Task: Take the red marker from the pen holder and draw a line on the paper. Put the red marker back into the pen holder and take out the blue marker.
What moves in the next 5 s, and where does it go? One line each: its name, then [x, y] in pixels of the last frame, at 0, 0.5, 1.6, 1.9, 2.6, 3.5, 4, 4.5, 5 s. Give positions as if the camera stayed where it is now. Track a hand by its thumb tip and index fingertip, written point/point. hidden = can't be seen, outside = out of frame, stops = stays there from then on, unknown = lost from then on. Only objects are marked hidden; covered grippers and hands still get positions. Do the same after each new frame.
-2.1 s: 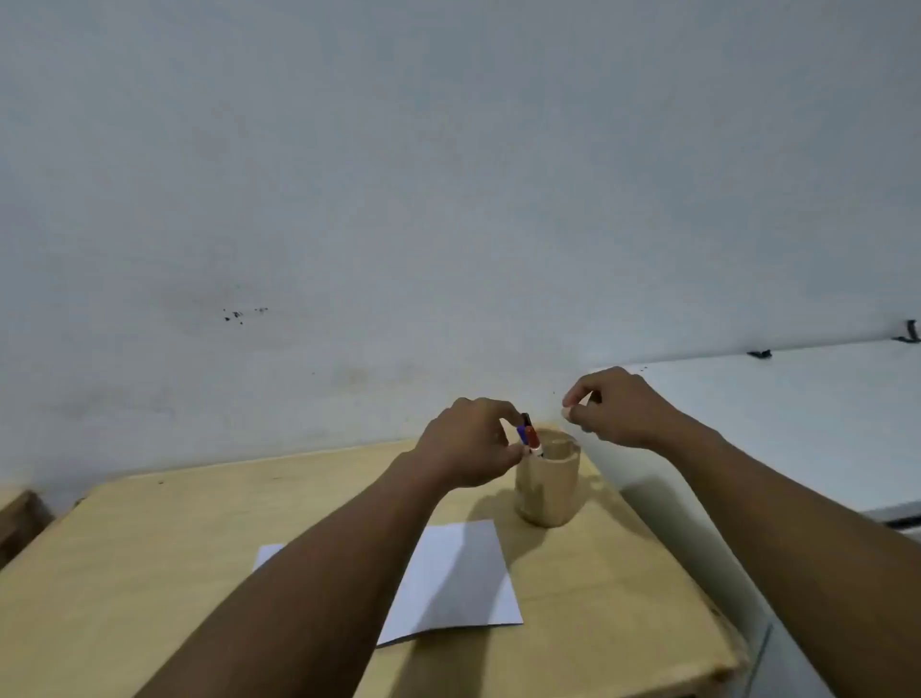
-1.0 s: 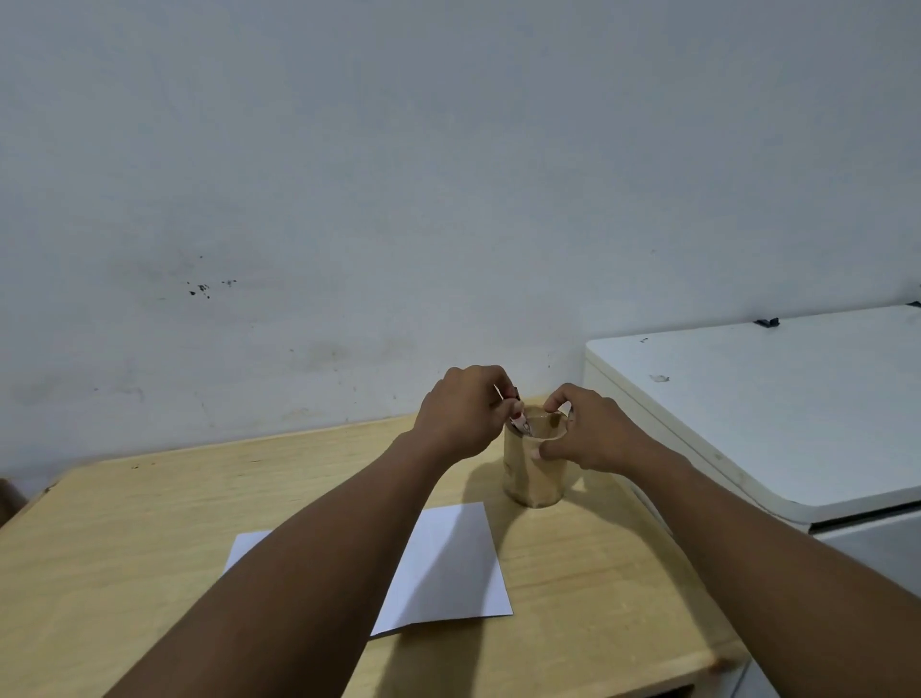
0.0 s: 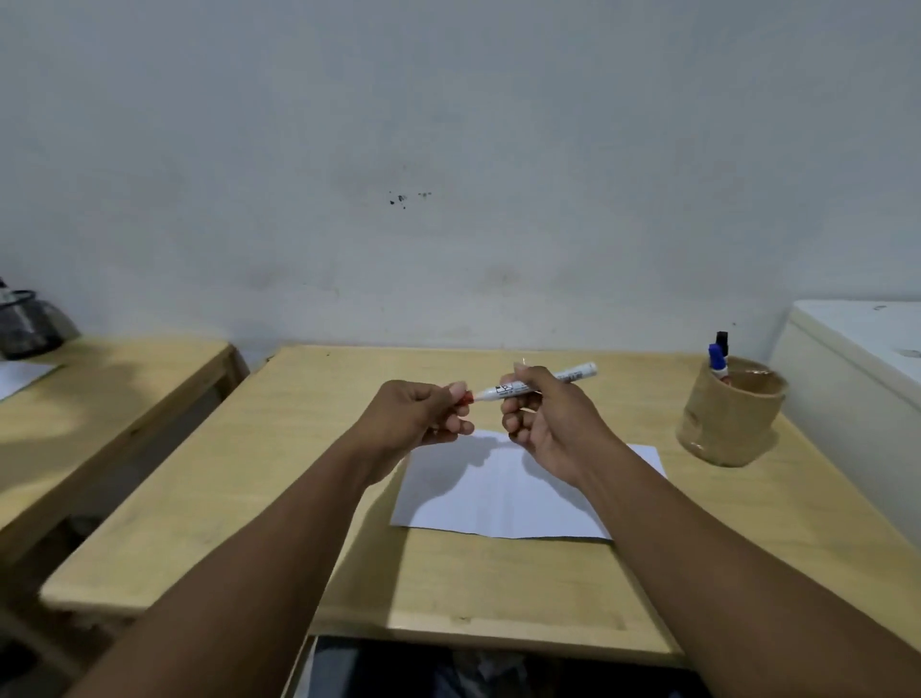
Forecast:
red marker: [530, 384] [542, 399] [468, 397] [465, 400] [525, 347] [565, 344] [690, 310] [775, 351] [738, 356]
red marker cap: [466, 397] hidden [398, 416] [399, 418] [454, 366] [509, 355] [645, 281] [740, 306] [726, 325]
left hand: [462, 389]/[463, 413] [430, 406]/[427, 422] [404, 417]/[400, 414] [405, 418]/[401, 412] [446, 364]/[455, 371] [508, 349]/[510, 361] [645, 271]/[644, 280] [748, 308]/[746, 314] [739, 331]/[729, 329]
right hand: [514, 370]/[501, 387] [502, 403]/[505, 412] [432, 407]/[439, 417] [426, 421]/[434, 424] [502, 348]/[495, 350] [534, 332]/[529, 350] [805, 333]/[809, 341] [736, 406]/[768, 360] [732, 405]/[757, 364]

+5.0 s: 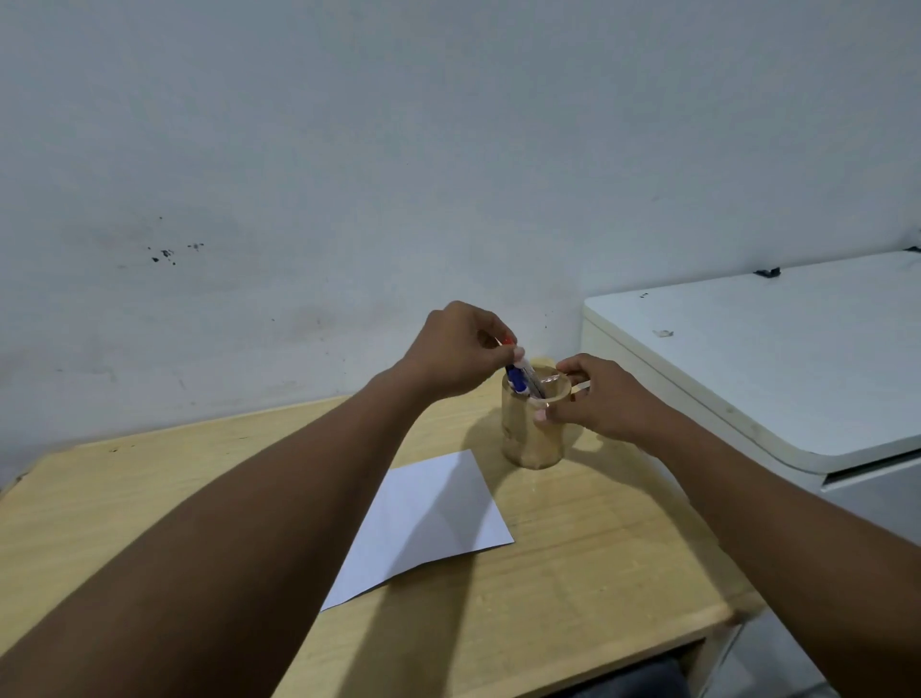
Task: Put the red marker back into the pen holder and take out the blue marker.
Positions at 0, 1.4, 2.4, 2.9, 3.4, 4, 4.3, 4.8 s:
blue marker: [518, 383] [413, 347] [291, 469] [279, 480] [321, 410] [429, 329] [469, 323] [495, 314]
red marker cap: [509, 343] [519, 380] stops
blue marker cap: [517, 379] [359, 342] [200, 534] [200, 534] [194, 509] [351, 353] [406, 343] [432, 315]
left hand: [518, 348]/[513, 346] [337, 320]/[342, 360] [213, 537]/[195, 524] [233, 567]/[224, 504] [203, 516]/[203, 520] [344, 351]/[350, 360] [401, 335]/[406, 346] [428, 307]/[430, 322]
right hand: [533, 415]/[552, 369] [413, 324]/[397, 342] [251, 490]/[253, 495] [231, 512]/[238, 513] [273, 413]/[284, 419] [408, 327]/[398, 340] [440, 317]/[433, 333] [466, 301]/[463, 314]

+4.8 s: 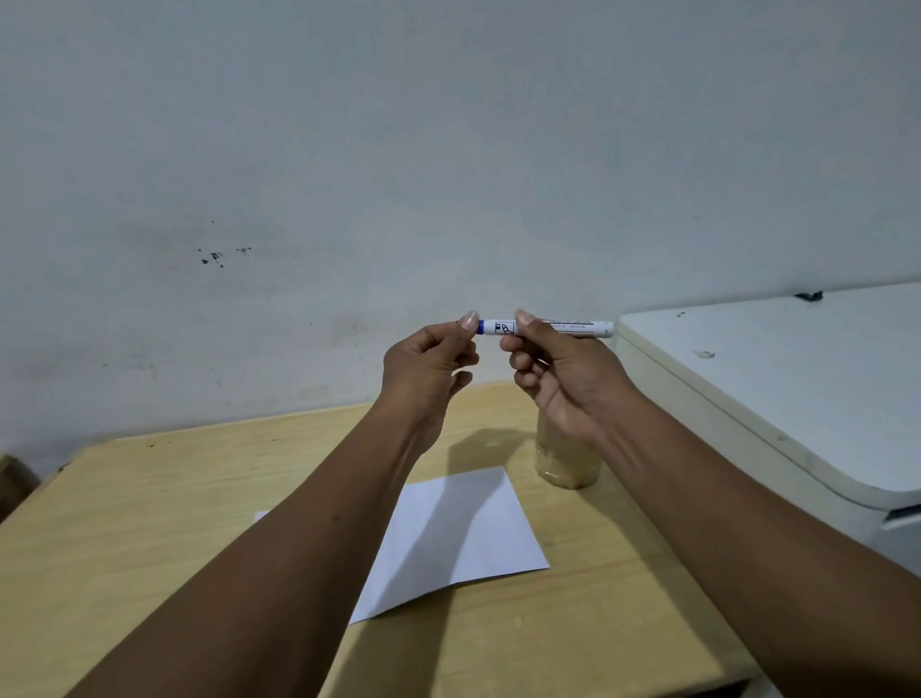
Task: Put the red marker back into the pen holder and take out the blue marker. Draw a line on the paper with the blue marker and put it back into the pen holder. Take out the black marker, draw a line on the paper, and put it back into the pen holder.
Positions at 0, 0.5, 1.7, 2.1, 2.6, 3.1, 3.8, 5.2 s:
blue marker: [543, 328] [559, 360] [548, 389] stops
black marker: [555, 397] [555, 397] [446, 341] [341, 408] [337, 413] [329, 456] [316, 480] [499, 341]
blue marker cap: [478, 327] [521, 326] [546, 385] stops
black marker cap: [554, 392] [554, 392] [423, 325] [277, 417] [214, 468] [224, 519] [229, 526] [426, 363]
left hand: [475, 319]/[476, 334] [532, 320]/[520, 334] [421, 315]/[426, 323] [270, 408]/[274, 433] [207, 458]/[208, 488] [230, 529]/[229, 529] [267, 549]/[256, 500] [427, 374]/[425, 366]
right hand: [514, 315]/[510, 327] [620, 340]/[628, 363] [443, 344]/[430, 395] [328, 393]/[322, 409] [328, 404]/[320, 410] [296, 473]/[299, 476] [274, 505]/[282, 506] [476, 339]/[458, 354]

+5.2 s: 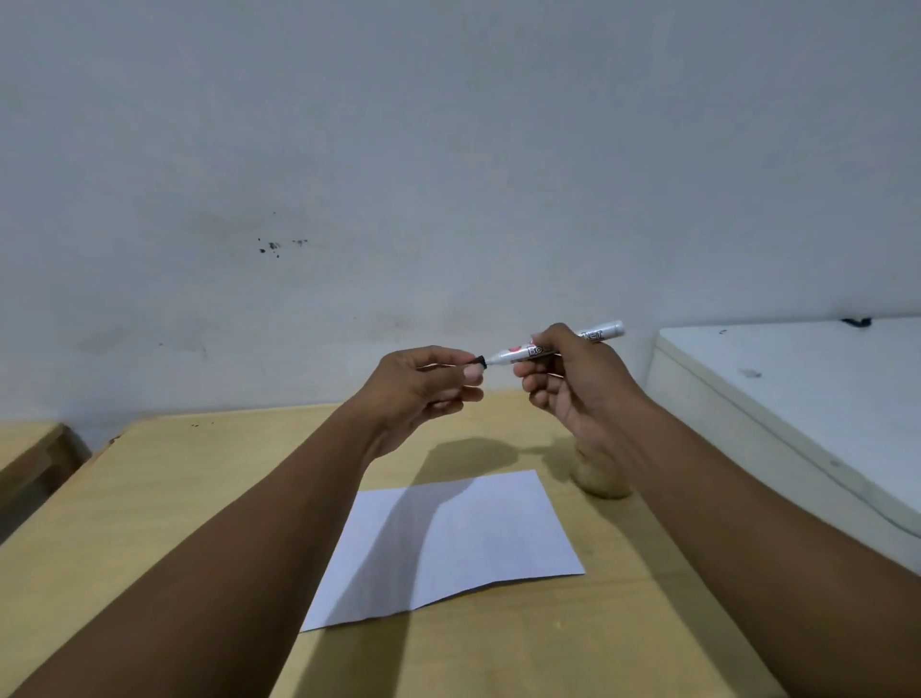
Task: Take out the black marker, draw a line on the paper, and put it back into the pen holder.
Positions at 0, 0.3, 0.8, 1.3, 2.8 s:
red marker: [605, 409] [605, 409] [605, 409] [605, 409] [563, 351]
blue marker: [594, 397] [594, 397] [594, 397] [594, 397] [555, 341]
black marker: [554, 345] [583, 336] [593, 346] [612, 396] [569, 344]
red marker cap: [603, 403] [603, 403] [603, 403] [603, 403] [561, 346]
blue marker cap: [593, 393] [593, 393] [593, 393] [593, 393] [554, 337]
black marker cap: [479, 363] [507, 363] [553, 363] [596, 363] [562, 330]
wooden pen holder: [602, 465] [602, 465] [602, 465] [602, 465] [574, 382]
left hand: [479, 374]/[477, 365] [520, 356]/[515, 359] [549, 324]/[539, 326] [607, 371]/[598, 365] [563, 404]/[544, 376]
right hand: [531, 342]/[513, 356] [555, 326]/[546, 346] [648, 333]/[650, 359] [646, 388]/[630, 383] [557, 372]/[583, 345]

